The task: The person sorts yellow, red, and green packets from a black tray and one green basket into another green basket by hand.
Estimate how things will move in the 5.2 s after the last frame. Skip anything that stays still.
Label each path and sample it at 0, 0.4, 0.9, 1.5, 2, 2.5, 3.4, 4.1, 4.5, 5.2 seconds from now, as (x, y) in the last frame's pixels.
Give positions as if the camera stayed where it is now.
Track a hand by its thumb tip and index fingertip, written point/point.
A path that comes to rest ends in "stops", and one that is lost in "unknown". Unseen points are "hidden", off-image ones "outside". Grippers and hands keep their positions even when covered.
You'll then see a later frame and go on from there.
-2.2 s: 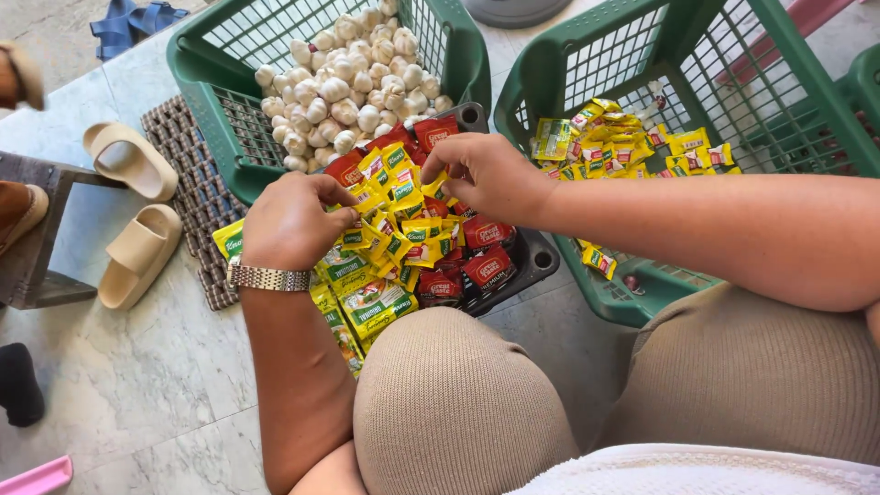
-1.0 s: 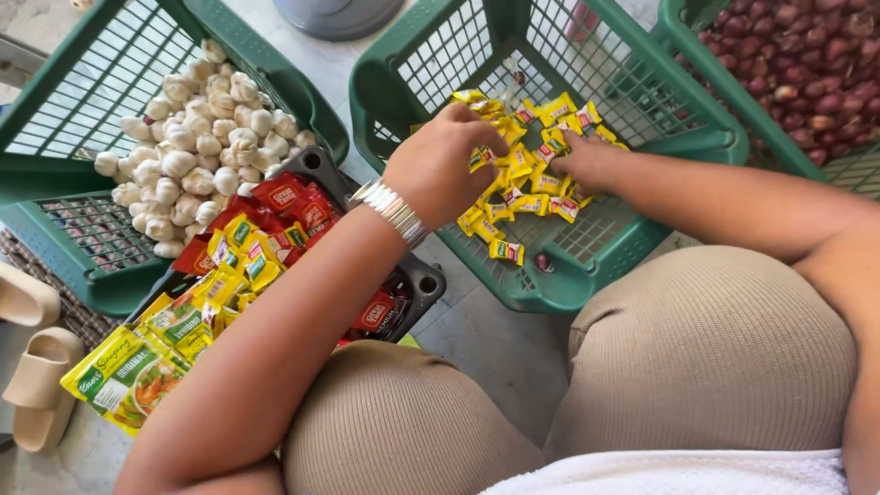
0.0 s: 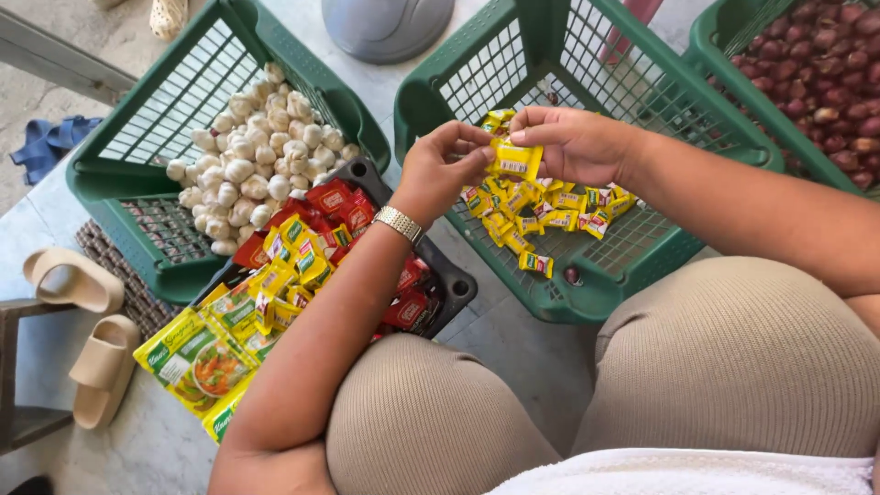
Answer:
bunch of small yellow seasoning packets: (514, 161) (505, 150) (503, 157) (373, 198) (336, 269) hidden hidden hidden hidden hidden
handful of small yellow seasoning packets: hidden hidden hidden hidden hidden hidden hidden (593, 206) (563, 184) (522, 152)
left hand: (490, 150)/(489, 143) (472, 151)/(493, 132) (464, 150)/(464, 135) (205, 332)/(197, 311) (309, 366)/(299, 351) (308, 287)/(283, 259) (270, 291)/(257, 274) (573, 213)/(580, 191) (548, 212)/(546, 177) (520, 169)/(510, 152)
right hand: (519, 140)/(513, 139) (518, 124)/(493, 133) (507, 131)/(487, 141) (370, 223)/(356, 207) (350, 284)/(334, 272) (340, 276)/(286, 245) (432, 171)/(419, 160) (622, 222)/(596, 187) (582, 191)/(577, 172) (540, 142)/(530, 138)

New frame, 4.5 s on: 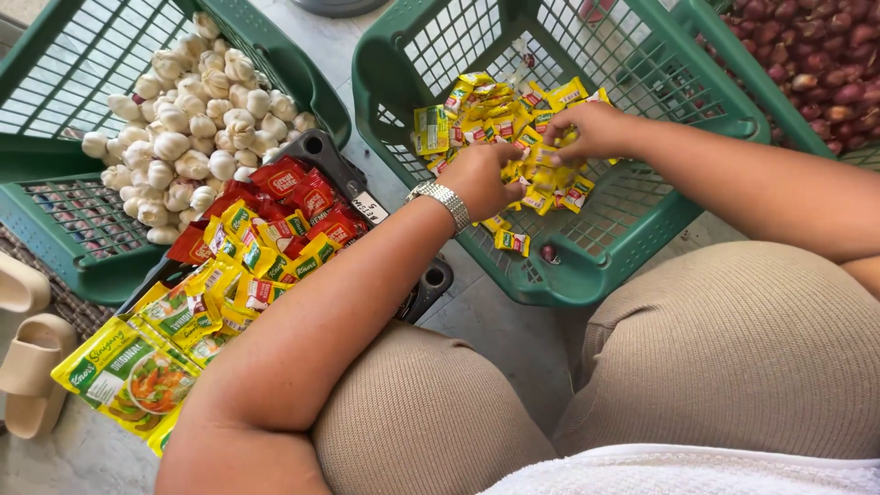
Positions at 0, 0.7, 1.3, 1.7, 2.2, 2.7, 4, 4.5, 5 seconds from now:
handful of small yellow seasoning packets: (539, 159) (496, 126) (469, 114) (324, 208) (256, 336) (276, 325) (271, 341) (282, 323) (282, 323)
left hand: (524, 192)/(522, 153) (493, 145)/(483, 127) (471, 134)/(457, 104) (279, 261)/(260, 210) (211, 416)/(180, 384) (280, 384)/(240, 366) (233, 380)/(223, 379) (300, 422)/(256, 384) (300, 407)/(264, 357)
right hand: (558, 166)/(553, 145) (514, 115)/(503, 111) (482, 103)/(467, 119) (343, 190)/(319, 190) (293, 306)/(284, 269) (300, 305)/(263, 282) (298, 322)/(284, 321) (357, 255)/(317, 242) (508, 171)/(481, 144)

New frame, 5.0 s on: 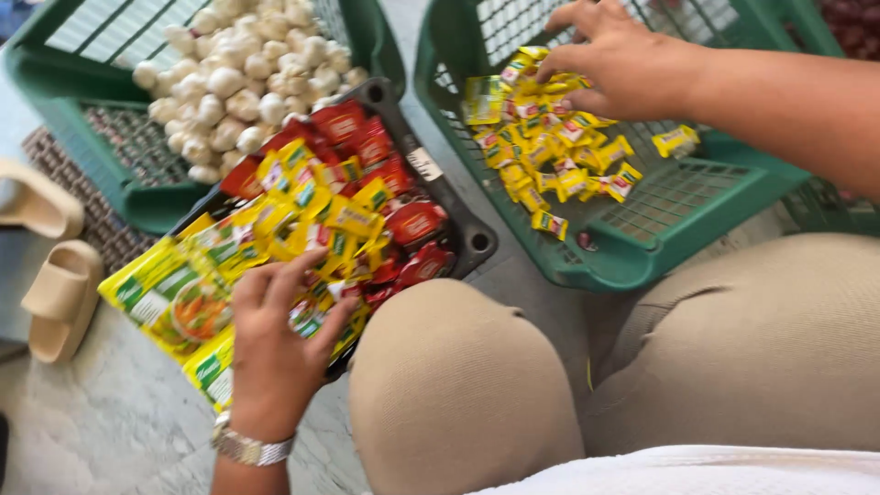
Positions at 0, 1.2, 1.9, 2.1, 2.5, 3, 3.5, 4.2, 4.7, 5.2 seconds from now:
bunch of yellow bouillon cube packets: hidden (568, 159) (558, 80) (531, 67) (512, 74) (545, 106) hidden hidden hidden hidden
small yellow Knorr cube packet: hidden hidden (511, 80) (488, 81) (443, 85) (470, 109) (401, 104) (267, 205) hidden hidden
small yellow Knorr cube packet: hidden hidden hidden hidden hidden hidden hidden (537, 114) (504, 119) (484, 98)
left hand: (352, 308)/(326, 254) (537, 188)/(537, 162) (535, 92)/(529, 65) (503, 70)/(499, 67) (438, 79)/(431, 83) (460, 112)/(456, 103) (380, 104)/(386, 93) (245, 208)/(243, 184) (505, 148)/(513, 104) (473, 104)/(461, 95)
right hand: (563, 112)/(541, 81) (585, 174)/(563, 169) (554, 66)/(543, 61) (525, 57)/(522, 57) (521, 67)/(504, 66) (553, 120)/(537, 104) (537, 108)/(529, 101) (538, 117)/(536, 116) (517, 96)/(505, 90) (507, 102)/(502, 111)

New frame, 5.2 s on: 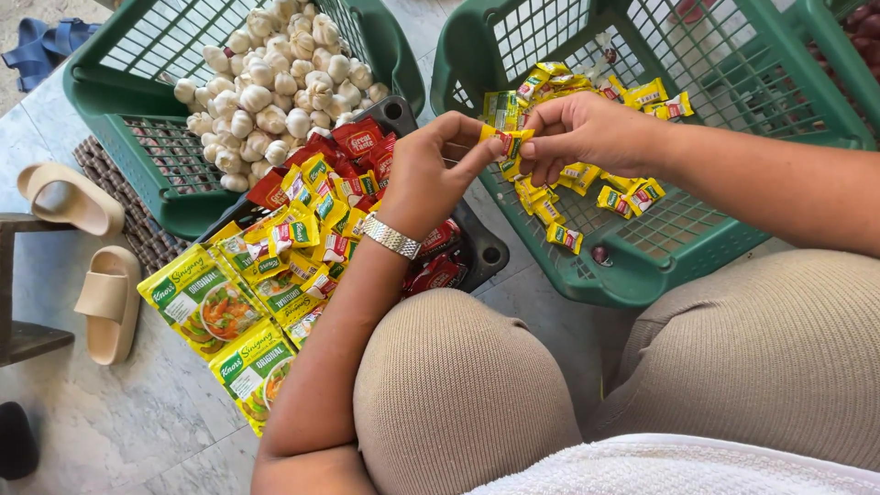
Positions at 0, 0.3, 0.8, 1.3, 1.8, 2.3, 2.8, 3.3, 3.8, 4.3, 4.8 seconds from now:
small yellow Knorr cube packet: (507, 142) (464, 147) (303, 257) hidden hidden hidden hidden hidden hidden hidden hidden
small yellow Knorr cube packet: hidden hidden hidden hidden hidden (603, 187) (575, 154) (564, 131) (538, 84) (284, 239) hidden
small yellow Knorr cube packet: hidden hidden hidden hidden hidden hidden hidden (590, 161) (581, 166) (539, 152) (390, 247)
left hand: (496, 149)/(485, 139) (446, 149)/(444, 142) (285, 245)/(277, 239) (528, 159)/(524, 137) (585, 169)/(594, 148) (564, 204)/(569, 182) (567, 155)/(572, 138) (562, 125)/(556, 119) (536, 72)/(530, 73) (272, 233)/(268, 227) (324, 268)/(311, 241)
right hand: (530, 145)/(524, 152) (524, 169)/(521, 170) (600, 204)/(574, 181) (605, 212)/(568, 189) (605, 211)/(559, 200) (616, 209)/(596, 188) (577, 149)/(560, 150) (582, 148)/(564, 132) (578, 162)/(576, 161) (540, 137)/(541, 138) (398, 238)/(395, 230)

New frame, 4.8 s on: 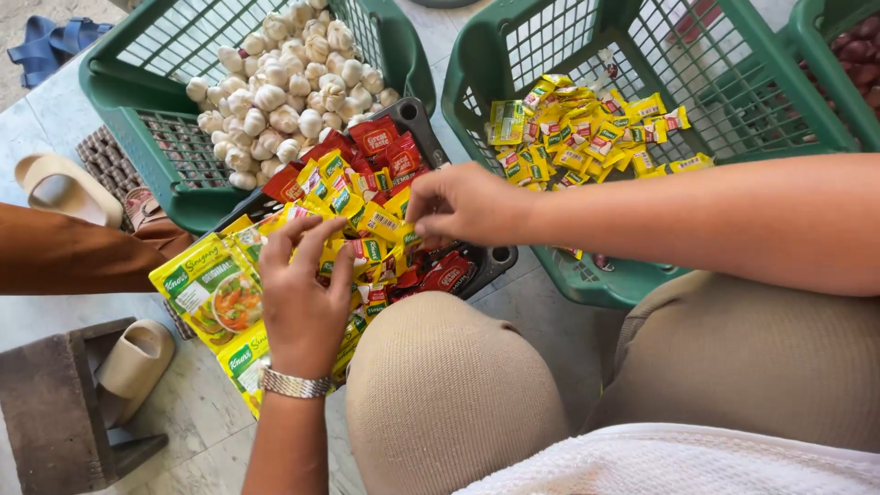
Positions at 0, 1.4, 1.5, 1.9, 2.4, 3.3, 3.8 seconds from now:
small bunch of yellow seasoning packets: hidden (613, 215) (613, 219) (624, 222) (598, 139) (591, 118) (569, 112)
left hand: (353, 252)/(342, 226) (601, 134)/(629, 87) (636, 129)/(670, 83) (609, 173)/(629, 135) (594, 160)/(600, 115) (571, 127)/(582, 97) (553, 107)/(551, 92)
right hand: (420, 228)/(417, 221) (631, 234)/(596, 210) (625, 239)/(602, 207) (631, 236)/(613, 219) (607, 129)/(581, 120) (607, 107)/(587, 117) (588, 125)/(565, 134)

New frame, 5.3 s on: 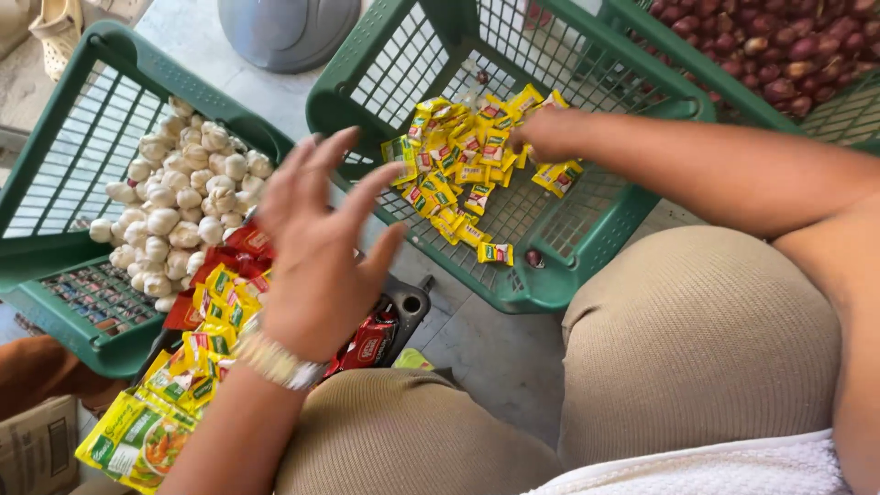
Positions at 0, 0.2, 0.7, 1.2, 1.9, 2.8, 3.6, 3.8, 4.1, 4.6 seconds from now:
small bunch of yellow seasoning packets: (555, 176) (540, 181) (542, 204) (473, 132) (384, 141) (307, 296) hidden hidden hidden hidden
small yellow Knorr cube packet: hidden hidden hidden hidden hidden hidden hidden (468, 170) (488, 173) (461, 175)
left hand: (403, 234)/(398, 168) (502, 180)/(521, 137) (483, 192)/(490, 150) (474, 187)/(473, 115) (374, 136)/(366, 126) (265, 321)/(266, 317) (281, 249)/(267, 227) (299, 240)/(286, 212) (325, 227)/(316, 197) (330, 225)/(319, 193)
right hand: (532, 161)/(517, 151) (554, 203)/(532, 162) (549, 213)/(529, 200) (466, 136)/(460, 131) (408, 156)/(384, 128) (342, 286)/(336, 270) (377, 176)/(359, 161) (483, 170)/(448, 165) (521, 192)/(492, 198) (455, 166)/(441, 153)

